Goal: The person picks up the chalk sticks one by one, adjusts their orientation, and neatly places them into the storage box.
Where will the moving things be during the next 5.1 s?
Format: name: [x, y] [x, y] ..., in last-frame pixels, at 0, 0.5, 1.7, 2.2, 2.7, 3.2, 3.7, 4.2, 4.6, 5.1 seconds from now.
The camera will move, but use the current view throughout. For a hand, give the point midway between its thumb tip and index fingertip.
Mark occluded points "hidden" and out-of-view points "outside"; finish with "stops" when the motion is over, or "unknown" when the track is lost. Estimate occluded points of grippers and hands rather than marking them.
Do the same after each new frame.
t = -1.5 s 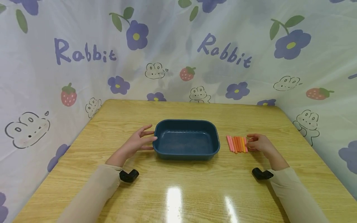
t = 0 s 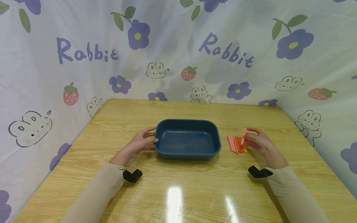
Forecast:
pink chalk stick: [244, 136] [236, 131] [212, 123] [199, 121] [186, 119] [176, 122] [169, 127] [166, 133] [164, 138] [164, 139]
right hand: [240, 132] [233, 128] [208, 120] [195, 116] [181, 117] [171, 120] [162, 126] [159, 133] stops

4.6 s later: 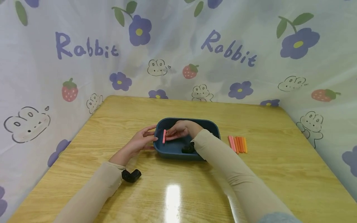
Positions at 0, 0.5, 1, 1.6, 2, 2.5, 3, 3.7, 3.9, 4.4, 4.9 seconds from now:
right hand: [159, 134] [160, 132] [168, 126] [189, 125] [202, 126] [219, 128] [233, 132] [242, 138] [241, 140] [240, 142] [242, 138]

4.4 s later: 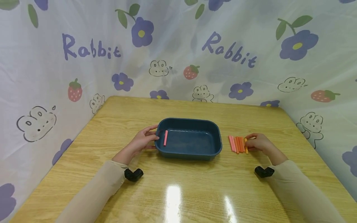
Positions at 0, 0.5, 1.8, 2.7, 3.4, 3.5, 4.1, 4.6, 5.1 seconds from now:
yellow chalk stick: [247, 146] [247, 143] [222, 121] [193, 115] [177, 120] [176, 121] [171, 130] [169, 135] [167, 137]
right hand: [240, 142] [242, 138] [219, 118] [189, 111] [171, 118] [170, 119] [164, 129] [163, 135] [164, 133]

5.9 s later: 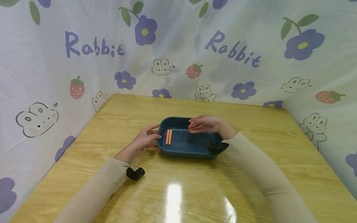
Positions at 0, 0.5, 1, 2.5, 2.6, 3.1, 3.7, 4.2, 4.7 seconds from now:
light orange chalk stick: [244, 143] [244, 143] [244, 143] [246, 143] [246, 143] [247, 138] [239, 129] [228, 124] [215, 120]
right hand: [185, 122] [206, 124] [225, 127] [240, 142] [240, 141] [243, 134] [237, 127] [225, 120] [212, 118]

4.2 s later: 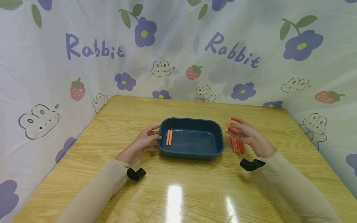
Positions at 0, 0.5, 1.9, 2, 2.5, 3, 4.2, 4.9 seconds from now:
light orange chalk stick: [228, 125] [215, 121] [184, 121] [183, 122] [177, 128] [175, 135] [173, 138] [173, 138]
right hand: [225, 121] [212, 118] [178, 120] [177, 121] [170, 128] [168, 136] [184, 127] [211, 132]

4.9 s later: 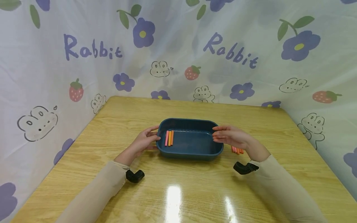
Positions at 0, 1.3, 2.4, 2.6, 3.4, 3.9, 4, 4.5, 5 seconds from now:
dark orange chalk stick: [243, 151] [242, 146] [240, 138] [237, 136] [223, 128] [211, 121] [209, 120] [198, 118] [187, 117]
right hand: [210, 132] [237, 141] [236, 135] [233, 133] [220, 124] [208, 120] [205, 118] [192, 117] [183, 116]

